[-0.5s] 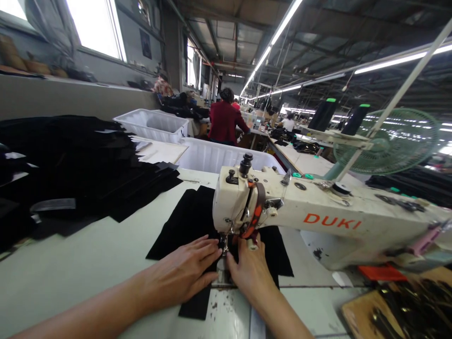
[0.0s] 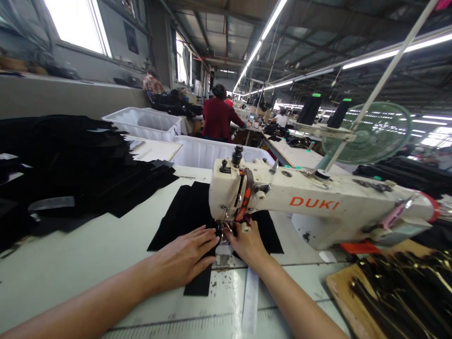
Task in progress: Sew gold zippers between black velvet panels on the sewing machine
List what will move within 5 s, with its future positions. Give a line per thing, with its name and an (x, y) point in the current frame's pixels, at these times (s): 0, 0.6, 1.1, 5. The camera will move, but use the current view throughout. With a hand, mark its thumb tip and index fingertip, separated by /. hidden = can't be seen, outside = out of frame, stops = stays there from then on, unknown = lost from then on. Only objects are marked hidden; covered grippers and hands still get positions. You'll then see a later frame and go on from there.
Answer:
left hand: (214, 259)/(222, 241) (206, 252)/(225, 243) (210, 243)/(227, 232) unknown
right hand: (228, 229)/(230, 224) (226, 248)/(216, 239) (226, 241)/(218, 234) (419, 328)/(415, 324)

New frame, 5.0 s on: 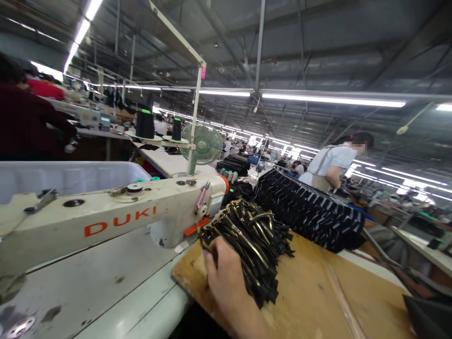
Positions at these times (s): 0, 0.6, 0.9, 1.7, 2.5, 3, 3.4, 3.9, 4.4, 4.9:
gold zipper on black tape: (212, 251) outside outside outside outside outside outside outside outside outside
right hand: (203, 260)/(202, 259) outside outside outside outside outside outside outside outside outside

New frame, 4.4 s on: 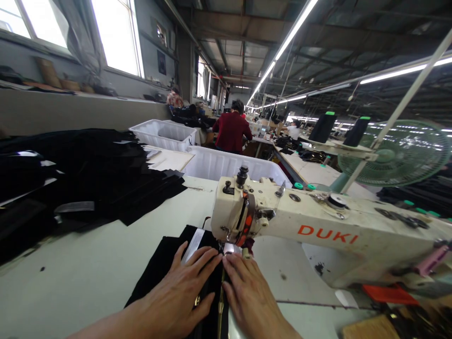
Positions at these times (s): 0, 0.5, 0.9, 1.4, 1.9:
gold zipper on black tape: (222, 306) (224, 302) (224, 303) (223, 308) (224, 335)
black velvet panel with white strip and gold badge: (179, 292) (181, 289) (180, 291) (169, 308) (160, 327)
left hand: (210, 289)/(228, 257) (211, 289)/(227, 256) (209, 291)/(226, 258) (211, 291)/(224, 259) outside/(201, 336)
right hand: (224, 281)/(220, 259) (227, 279)/(221, 257) (228, 280)/(222, 257) (232, 281)/(222, 256) outside

